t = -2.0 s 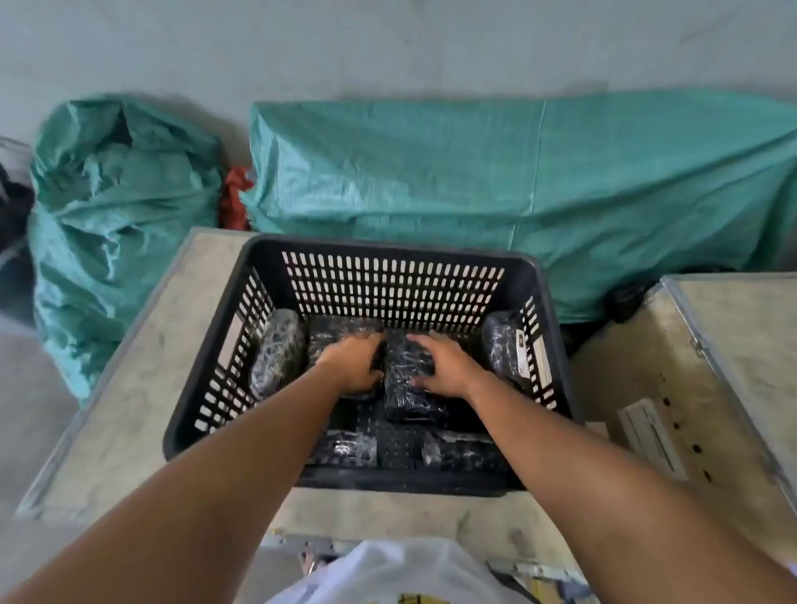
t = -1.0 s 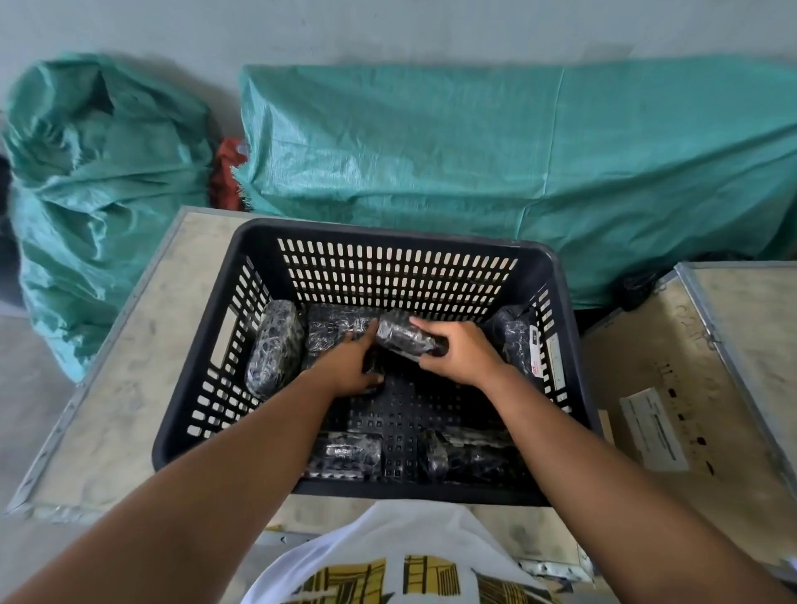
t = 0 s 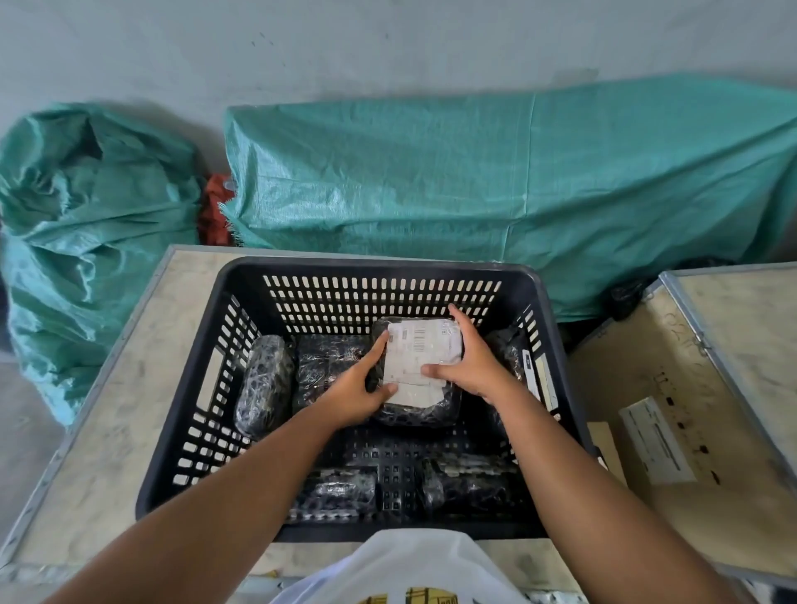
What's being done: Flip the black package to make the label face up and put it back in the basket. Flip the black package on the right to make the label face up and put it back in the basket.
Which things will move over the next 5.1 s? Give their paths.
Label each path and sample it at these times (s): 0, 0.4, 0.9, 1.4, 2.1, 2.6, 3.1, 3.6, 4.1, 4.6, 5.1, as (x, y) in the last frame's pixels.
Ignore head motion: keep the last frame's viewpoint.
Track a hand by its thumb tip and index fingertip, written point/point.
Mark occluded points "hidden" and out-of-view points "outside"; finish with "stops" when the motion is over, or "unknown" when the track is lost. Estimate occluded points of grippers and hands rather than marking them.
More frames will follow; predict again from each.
black plastic-wrapped package with white label: (417, 371) (421, 381) (421, 386) (432, 404) (432, 404) (432, 404) (432, 404) (432, 404) (432, 404) hidden hidden
matte black package with red-printed label: (508, 371) (508, 371) (508, 371) (500, 378) (469, 379) (485, 363) (461, 326) (440, 332) (423, 353) (426, 359) (426, 360)
left hand: (397, 387)/(388, 329) (397, 420)/(395, 355) (389, 414)/(394, 373) (390, 414)/(393, 371) (390, 414)/(394, 371) (435, 403)/(431, 330) (427, 356)/(438, 293) (381, 310)/(368, 240) (406, 360)/(414, 313) (416, 395)/(408, 339) (416, 393)/(402, 331)
right hand: (421, 374)/(446, 309) (434, 390)/(433, 326) (422, 391)/(429, 357) (473, 390)/(492, 336) (453, 389)/(461, 343) (479, 362)/(497, 320) (474, 301)/(489, 262) (451, 368)/(465, 293) (426, 386)/(444, 326) (437, 399)/(454, 344) (437, 395)/(456, 343)

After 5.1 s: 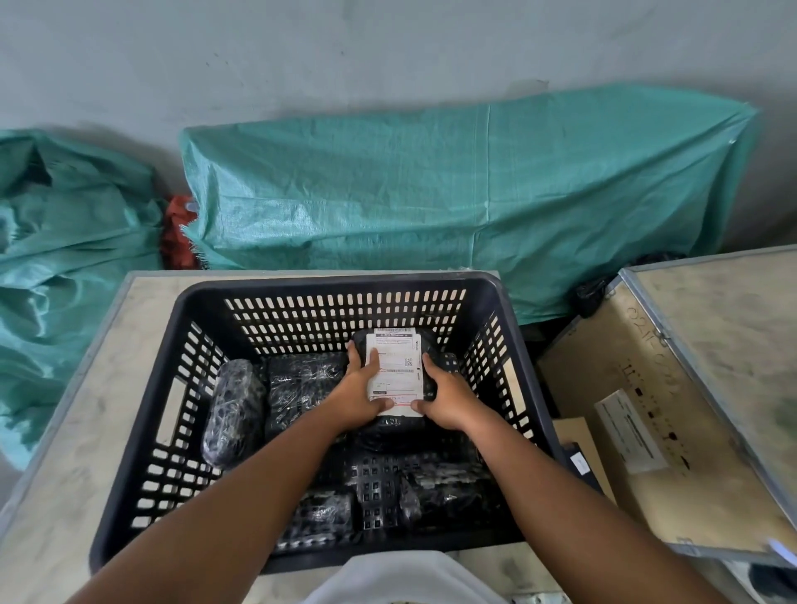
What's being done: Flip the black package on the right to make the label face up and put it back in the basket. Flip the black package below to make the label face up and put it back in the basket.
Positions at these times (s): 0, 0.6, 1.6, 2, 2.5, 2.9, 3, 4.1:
matte black package with red-printed label: (394, 375) (404, 459) stops
black plastic-wrapped package with large label: (448, 494) (448, 494) (442, 466) (425, 464) (415, 382) (420, 341) (413, 348) (395, 366)
left hand: (390, 407)/(373, 346) (420, 454)/(418, 401) (414, 483)/(434, 427) (406, 453)/(425, 412) (357, 332)/(353, 263) (401, 402)/(387, 317) (398, 402)/(379, 324) (378, 403)/(364, 346)
right hand: (411, 407)/(427, 354) (463, 467)/(454, 406) (465, 448)/(449, 433) (458, 427)/(451, 411) (446, 432)/(458, 348) (432, 375)/(453, 312) (424, 378)/(439, 315) (403, 397)/(425, 337)

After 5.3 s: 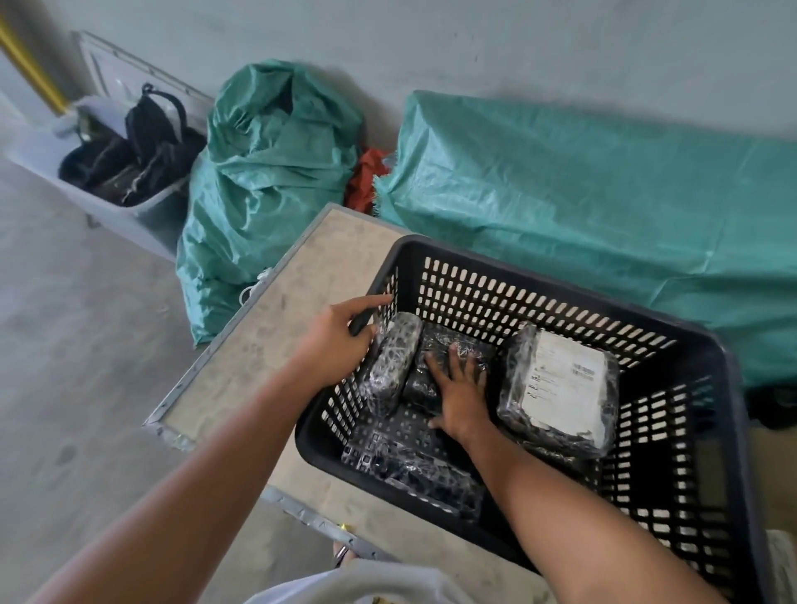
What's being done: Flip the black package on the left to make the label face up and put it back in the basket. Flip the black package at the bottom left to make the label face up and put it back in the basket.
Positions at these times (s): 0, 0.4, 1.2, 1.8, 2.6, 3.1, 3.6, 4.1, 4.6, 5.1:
black plastic-wrapped package with white label: (448, 370) (451, 366) (520, 351) (509, 345) (461, 362) (458, 369) (458, 371) (453, 373) (457, 412) (457, 412)
black plastic-wrapped package with white label: (390, 362) (390, 362) (390, 362) (390, 362) (390, 362) (390, 362) (390, 362) (390, 362) (392, 357) (426, 361)
left hand: (368, 324)/(390, 298) (367, 324)/(393, 298) (440, 337)/(443, 308) (461, 327)/(484, 299) (435, 376)/(443, 323) (427, 378)/(425, 338) (423, 385)/(433, 343) (418, 307)/(431, 275) (365, 347)/(383, 309) (372, 347)/(385, 305)
right hand: (438, 420)/(431, 349) (437, 403)/(425, 348) (541, 324)/(533, 270) (572, 334)/(564, 285) (463, 386)/(488, 334) (464, 385)/(481, 353) (466, 403)/(480, 370) (446, 350)/(450, 327) (363, 394)/(392, 339) (444, 360)/(446, 322)

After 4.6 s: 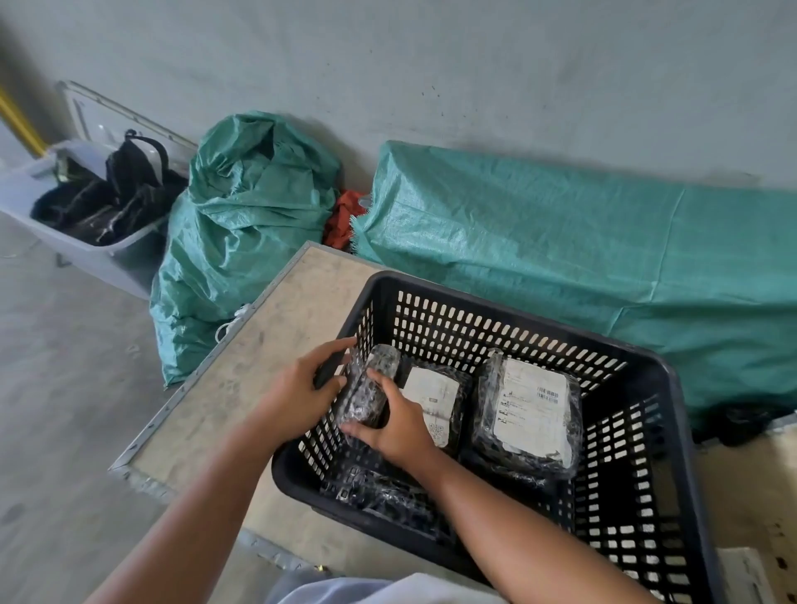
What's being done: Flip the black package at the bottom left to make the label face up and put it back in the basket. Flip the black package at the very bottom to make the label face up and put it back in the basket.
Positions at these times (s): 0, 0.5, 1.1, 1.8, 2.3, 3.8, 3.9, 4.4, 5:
black plastic-wrapped package with white label: (369, 389) (400, 397) (502, 421) (448, 367) (437, 388) (445, 421) stops
black plastic-wrapped package with white label: (389, 498) (389, 498) (389, 498) (389, 498) (389, 498) (414, 505) (416, 504) (421, 489) (471, 413)
left hand: (341, 379)/(358, 341) (348, 378)/(359, 337) (440, 402)/(452, 360) (421, 372)/(429, 324) (415, 406)/(421, 350) (380, 518)/(417, 475) (379, 515)/(417, 477) (393, 475)/(437, 441) (448, 364)/(472, 308)
right hand: (340, 426)/(368, 370) (417, 388)/(418, 352) (576, 365)/(548, 317) (444, 392)/(483, 335) (434, 404)/(457, 355) (446, 539)/(450, 513) (447, 543)/(449, 513) (456, 498)/(439, 486) (500, 446)/(501, 410)

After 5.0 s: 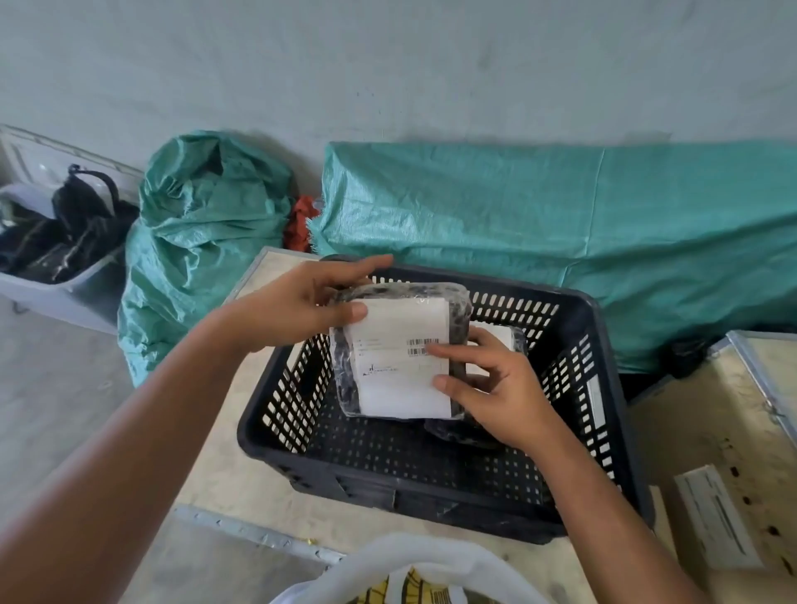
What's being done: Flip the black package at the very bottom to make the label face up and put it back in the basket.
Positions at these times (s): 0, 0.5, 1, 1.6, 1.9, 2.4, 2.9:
black plastic-wrapped package with white label: (401, 350) (402, 323) (394, 336) (398, 343) stops
left hand: (372, 308)/(391, 260) (389, 351)/(382, 289) (379, 368)/(377, 304) (380, 371)/(383, 325) (394, 364)/(386, 312) (389, 351)/(383, 314) (389, 350)/(382, 313)
right hand: (435, 378)/(429, 346) (425, 334)/(426, 294) (408, 354)/(408, 312) (414, 365)/(407, 325) (399, 354)/(411, 323) (407, 352)/(420, 322) (408, 352)/(420, 321)

